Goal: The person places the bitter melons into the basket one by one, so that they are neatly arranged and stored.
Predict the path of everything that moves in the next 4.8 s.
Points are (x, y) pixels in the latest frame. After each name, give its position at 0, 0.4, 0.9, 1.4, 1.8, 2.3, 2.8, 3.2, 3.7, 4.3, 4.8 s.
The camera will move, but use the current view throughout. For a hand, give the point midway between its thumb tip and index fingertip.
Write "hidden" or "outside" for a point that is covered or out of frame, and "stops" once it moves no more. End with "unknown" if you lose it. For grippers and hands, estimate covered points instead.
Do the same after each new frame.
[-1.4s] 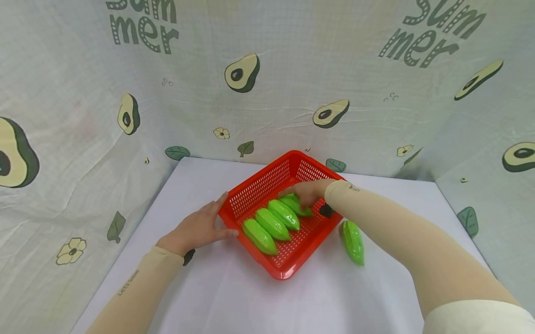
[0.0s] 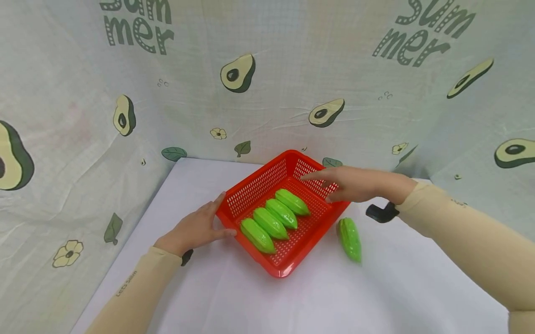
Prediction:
green bitter melon: (350, 239) (350, 239) (350, 239) (350, 239) (352, 244) (352, 243) (354, 241) (365, 244) (386, 239) (391, 203) (362, 182)
right hand: (316, 192) (360, 210) (369, 232) (351, 235) (350, 241) (346, 243) (348, 243) (359, 246) (382, 237) (389, 201) (358, 180)

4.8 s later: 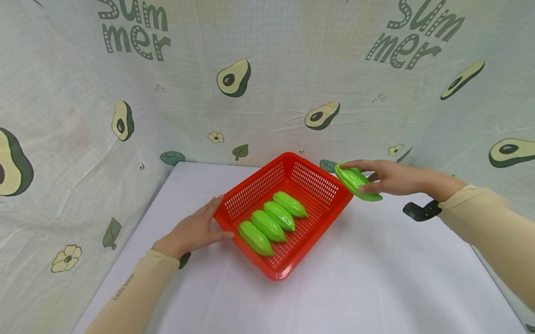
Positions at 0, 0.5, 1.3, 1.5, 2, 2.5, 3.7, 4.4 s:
green bitter melon: (357, 183) (329, 180) (304, 185) (302, 188) (301, 191) (299, 194) stops
right hand: (353, 181) (323, 180) (298, 185) (296, 189) (295, 193) stops

